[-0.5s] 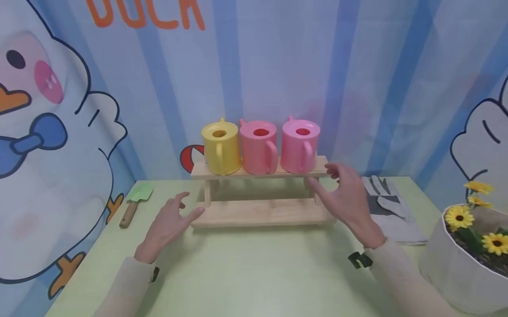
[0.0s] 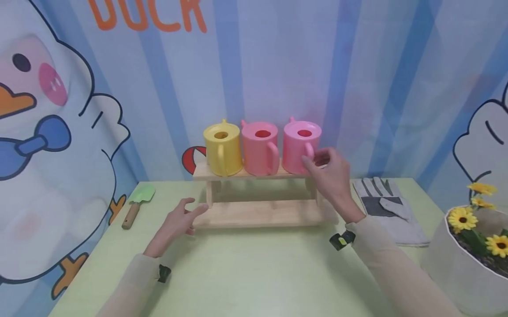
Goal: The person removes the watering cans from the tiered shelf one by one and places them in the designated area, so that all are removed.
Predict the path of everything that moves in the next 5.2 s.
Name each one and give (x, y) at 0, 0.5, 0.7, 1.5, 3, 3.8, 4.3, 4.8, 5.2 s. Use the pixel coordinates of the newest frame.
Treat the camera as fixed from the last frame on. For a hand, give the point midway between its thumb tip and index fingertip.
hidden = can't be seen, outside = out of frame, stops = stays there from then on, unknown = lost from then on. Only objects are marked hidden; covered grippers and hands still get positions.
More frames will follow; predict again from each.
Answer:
light pink watering can: (301, 147) (301, 147) (301, 147) (302, 148) (320, 186) (325, 220) (325, 236) (321, 243) (321, 244)
left hand: (204, 199) (208, 203) (210, 205) stops
right hand: (304, 157) (300, 154) (297, 153) (302, 157) (327, 198) (335, 233) (333, 247) (331, 254) (330, 255)

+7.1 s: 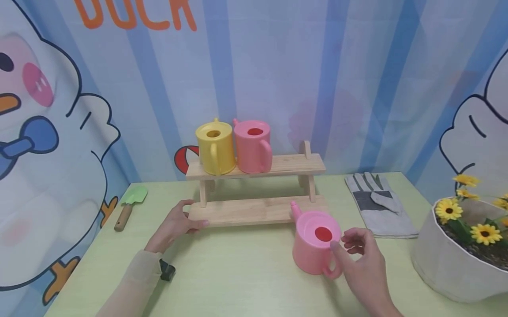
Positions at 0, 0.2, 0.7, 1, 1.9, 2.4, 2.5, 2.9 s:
right hand: (331, 231) (332, 221) (317, 194) (299, 177) (265, 152) (258, 153) stops

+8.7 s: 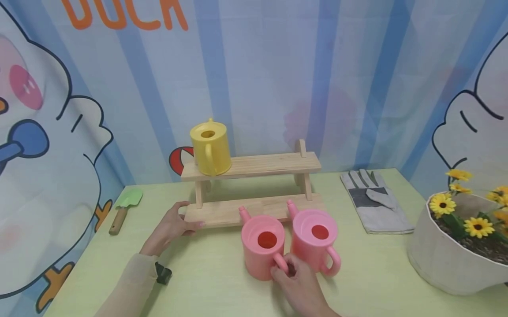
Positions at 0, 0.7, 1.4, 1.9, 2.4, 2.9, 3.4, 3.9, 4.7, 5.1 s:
right hand: (271, 259) (278, 255) (281, 242) (272, 212) (238, 180) (219, 160) (214, 158) (208, 161) (209, 159) (210, 156)

